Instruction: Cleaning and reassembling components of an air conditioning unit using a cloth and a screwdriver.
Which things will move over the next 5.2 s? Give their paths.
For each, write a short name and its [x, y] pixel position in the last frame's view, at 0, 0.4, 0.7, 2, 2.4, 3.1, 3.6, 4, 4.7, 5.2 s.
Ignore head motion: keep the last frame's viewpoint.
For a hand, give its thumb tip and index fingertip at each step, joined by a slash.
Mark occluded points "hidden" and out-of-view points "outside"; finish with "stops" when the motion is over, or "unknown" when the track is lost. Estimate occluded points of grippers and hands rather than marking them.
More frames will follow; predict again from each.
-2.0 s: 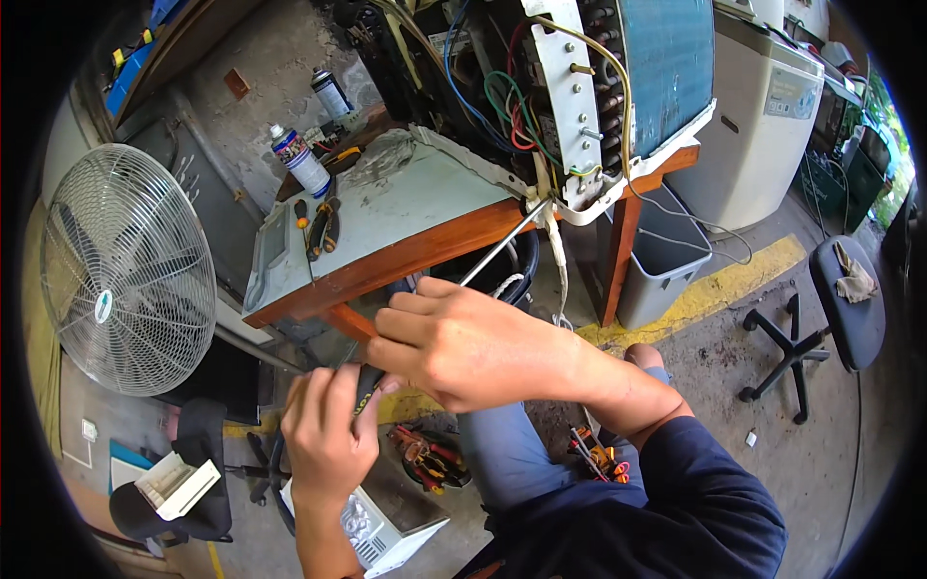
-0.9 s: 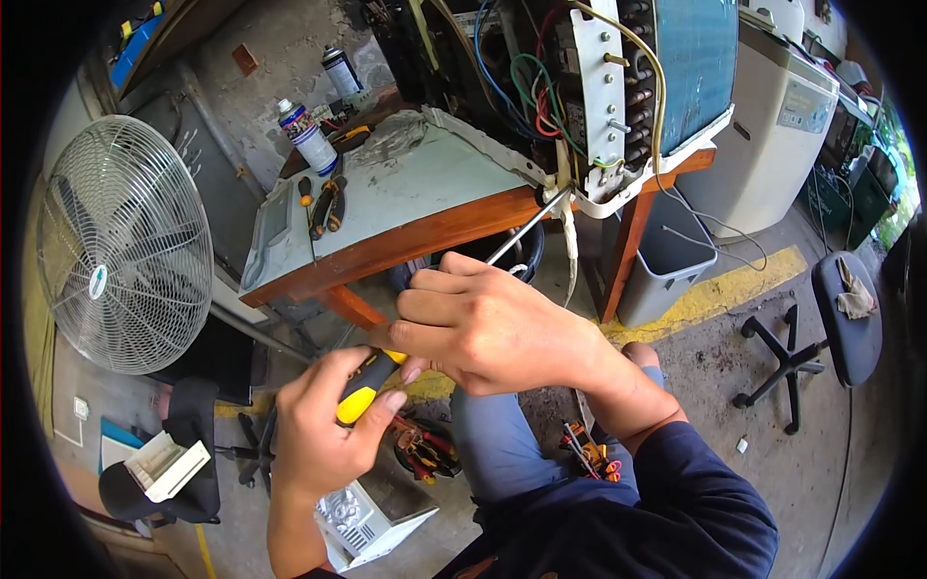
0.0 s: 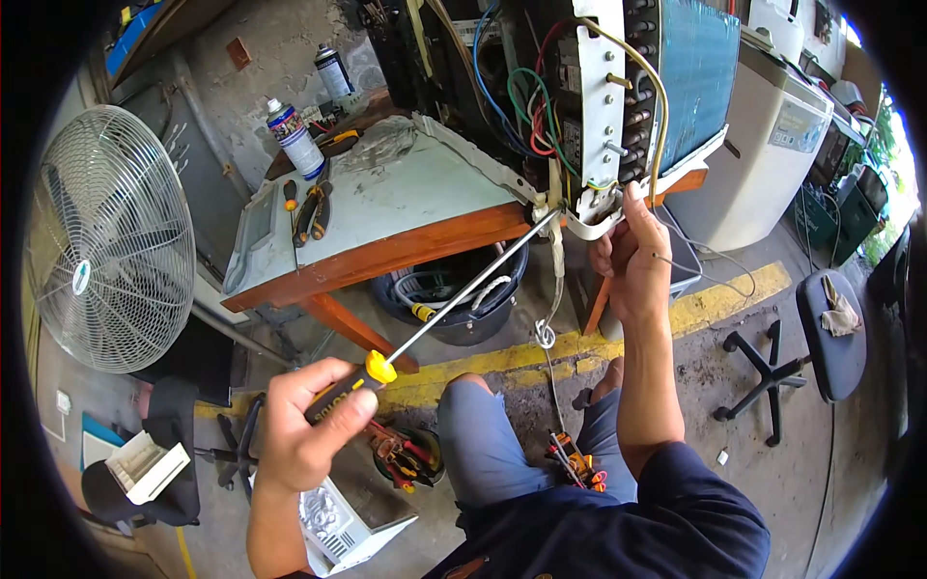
long screwdriver with yellow and black handle: [403, 349] [399, 354] [398, 347] [519, 408] [655, 401] [637, 430] [633, 429] [628, 425] stops
bundle of red, green and blue wires: [533, 113] [533, 113] [533, 113] [533, 113] [525, 101] [549, 62] [559, 90] [549, 115] stops
left hand: [375, 417]/[369, 400] [369, 414]/[353, 385] [362, 402]/[346, 367] [487, 422]/[488, 401] [492, 91]/[471, 67] [525, 27]/[520, 11] [532, 26]/[541, 19] [555, 50]/[590, 26] [531, 124]/[542, 109] [518, 103]/[531, 88]
right hand: [638, 190]/[613, 224] [626, 190]/[624, 231] [626, 192]/[624, 231] [509, 427]/[499, 385] [640, 415]/[643, 392] [628, 436]/[635, 422] [627, 433]/[635, 423] stops

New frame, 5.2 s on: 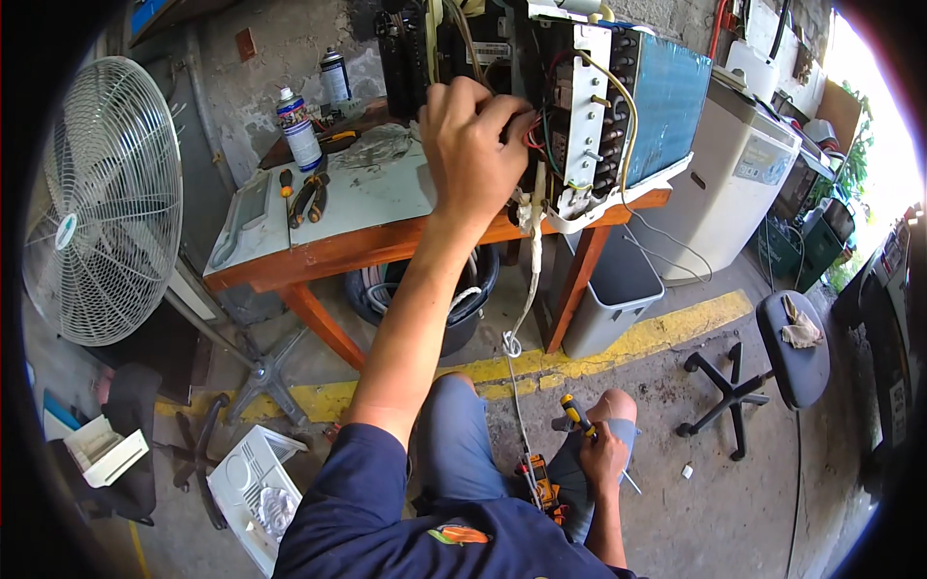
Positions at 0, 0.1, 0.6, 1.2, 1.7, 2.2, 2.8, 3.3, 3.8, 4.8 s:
left hand: [512, 118]/[525, 106] [516, 122]/[527, 107] [520, 171]/[529, 148] [518, 165]/[523, 156] [520, 160]/[527, 161] [515, 138]/[515, 137] [525, 133]/[520, 131] [528, 132]/[524, 125] [527, 141]/[526, 130] [533, 148]/[532, 134]

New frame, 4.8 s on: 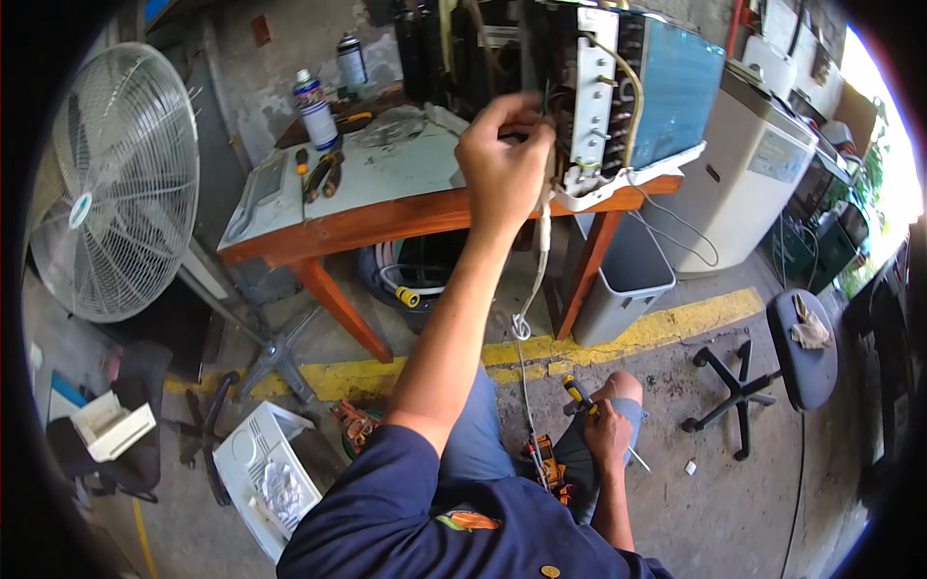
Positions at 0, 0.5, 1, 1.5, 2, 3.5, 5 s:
long screwdriver with yellow and black handle: [594, 410] [598, 406] [587, 398] [518, 367] [418, 166] hidden [407, 162]
grey metal cover plate with round tab: [261, 190] [261, 190] [260, 192] [207, 194] [275, 384] [576, 403] [575, 367]
beige cloth: [810, 329] [810, 329] [810, 329] [810, 329] [810, 329] [803, 327] [660, 407]
bundle of red, green and blue wires: [555, 114] [574, 119] [564, 116] [564, 116] [564, 116] hidden hidden
left hand: [546, 129]/[546, 116] [561, 164]/[568, 125] [241, 240]/[233, 225] [172, 257]/[169, 253] [255, 467]/[252, 467] [575, 381]/[609, 388] [577, 397]/[573, 339]
right hand: [595, 416]/[600, 411] [597, 408]/[601, 403] [589, 403]/[593, 396] [525, 381]/[515, 358] [397, 169]/[385, 145] [782, 336]/[786, 326] [641, 386]/[644, 386]

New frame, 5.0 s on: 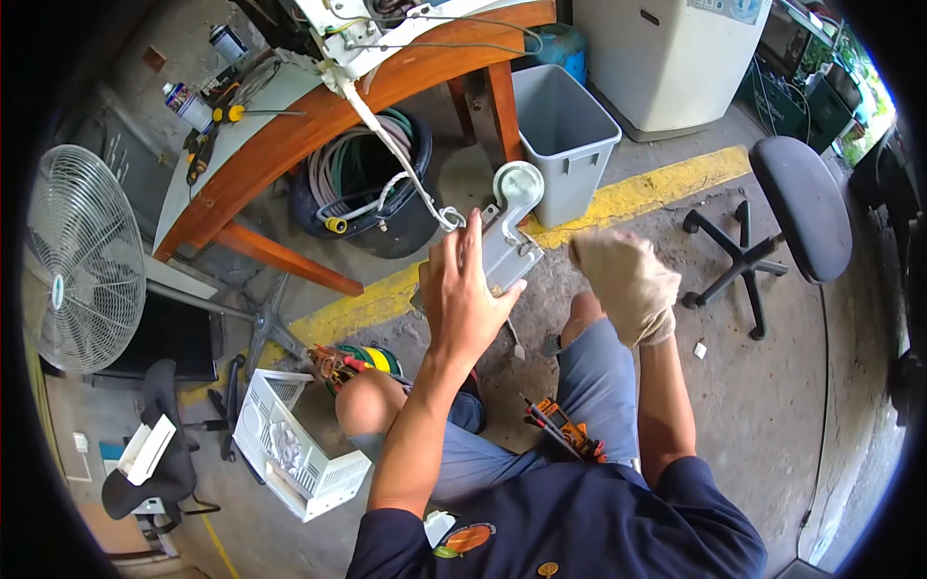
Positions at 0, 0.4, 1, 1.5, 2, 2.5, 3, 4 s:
grey metal cover plate with round tab: [503, 249] [499, 261] [433, 312] [428, 321] [422, 327] [462, 259] [483, 271] [491, 278]
beige cloth: [629, 282] [601, 242] [543, 250] [538, 252] [521, 251] [580, 264] [555, 246] [560, 247]
left hand: [511, 284]/[476, 217] [487, 284]/[483, 218] [479, 292]/[483, 240] [481, 301]/[482, 245] [475, 292]/[468, 247] [461, 293]/[433, 234] [479, 300]/[471, 234] [489, 307]/[478, 246]
right hand: [605, 259]/[610, 259] [565, 206]/[563, 200] [512, 198]/[522, 200] [505, 209]/[514, 213] [512, 211]/[520, 209] [549, 249]/[542, 232] [510, 210]/[520, 187] [522, 215]/[536, 212]

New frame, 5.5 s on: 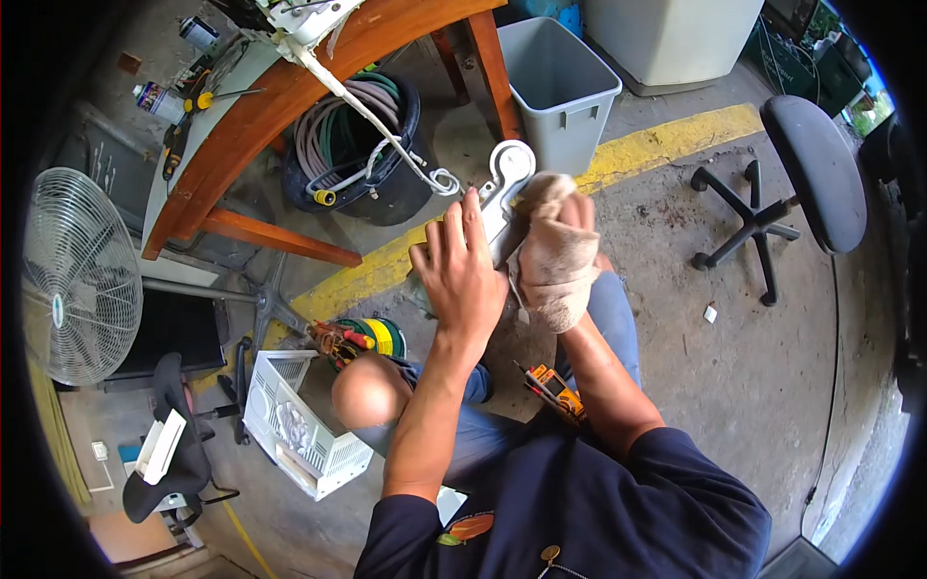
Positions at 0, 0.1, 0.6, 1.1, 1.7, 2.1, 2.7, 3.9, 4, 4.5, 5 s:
grey metal cover plate with round tab: [497, 220] [496, 217] [492, 216] [496, 228] [515, 207] [522, 196] [509, 212] [432, 277] [423, 251] [411, 234] [387, 249]
beige cloth: [556, 261] [563, 249] [547, 267] [573, 265] [548, 282] [557, 277] [575, 260] [538, 279] [519, 307] [491, 302] [500, 323]
left hand: [473, 252]/[472, 196] [476, 246]/[473, 192] [478, 255]/[469, 201] [479, 256]/[472, 200] [493, 256]/[490, 195] [502, 252]/[483, 195] [493, 239]/[478, 183] [342, 215]/[406, 167] [360, 204]/[416, 168] [369, 205]/[405, 175] [321, 216]/[359, 177]
right hand: [534, 209]/[535, 196] [515, 216]/[518, 198] [500, 240]/[498, 214] [525, 236]/[530, 210] [503, 258]/[497, 228] [500, 272]/[481, 250] [524, 242]/[512, 215] [505, 246]/[492, 223] [465, 287]/[441, 271] [447, 265]/[438, 256] [440, 296]/[431, 296]

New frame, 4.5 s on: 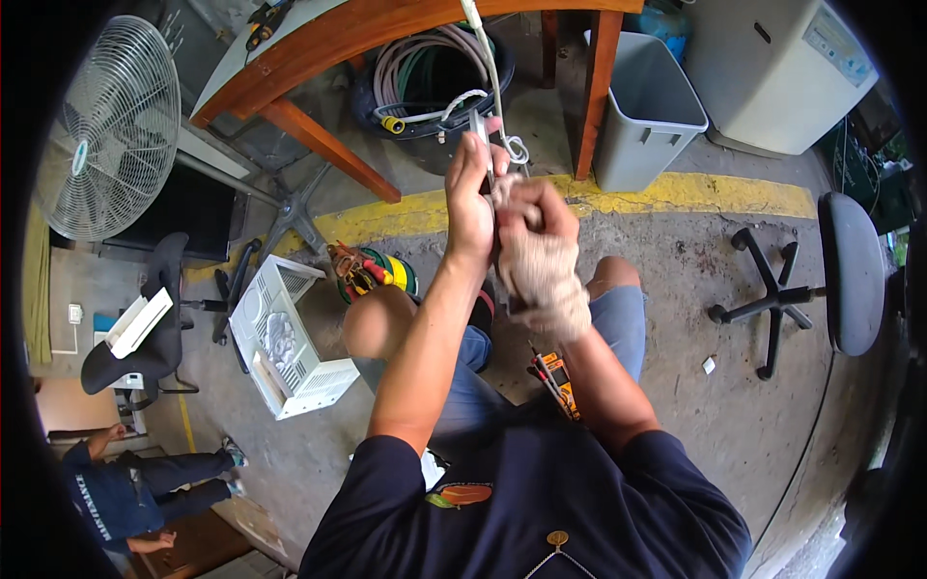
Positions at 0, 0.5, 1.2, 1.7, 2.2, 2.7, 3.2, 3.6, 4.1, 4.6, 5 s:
grey metal cover plate with round tab: [488, 181] [460, 186] [450, 180] [454, 204] [439, 200] [461, 186] [446, 197] [456, 175] [474, 173] [446, 170] [459, 177]
beige cloth: [540, 272] [543, 295] [521, 277] [538, 315] [558, 345] [527, 275] [558, 321] [570, 307] [558, 247] [596, 276] [575, 261]
left hand: [462, 137]/[500, 125] [408, 130]/[456, 109] [408, 132]/[445, 110] [428, 135]/[445, 116] [385, 123]/[405, 107] [452, 136]/[450, 110] [359, 137]/[382, 99] [390, 157]/[456, 115] [481, 180]/[498, 146] [381, 148]/[444, 113] [408, 147]/[455, 126]
right hand: [511, 223]/[506, 211] [493, 250]/[488, 246] [477, 231]/[476, 227] [488, 256]/[486, 254] [514, 315]/[514, 311] [486, 222]/[481, 221] [535, 250]/[526, 234] [557, 234]/[560, 210] [522, 175]/[525, 149] [584, 239]/[590, 217] [594, 219]/[582, 192]

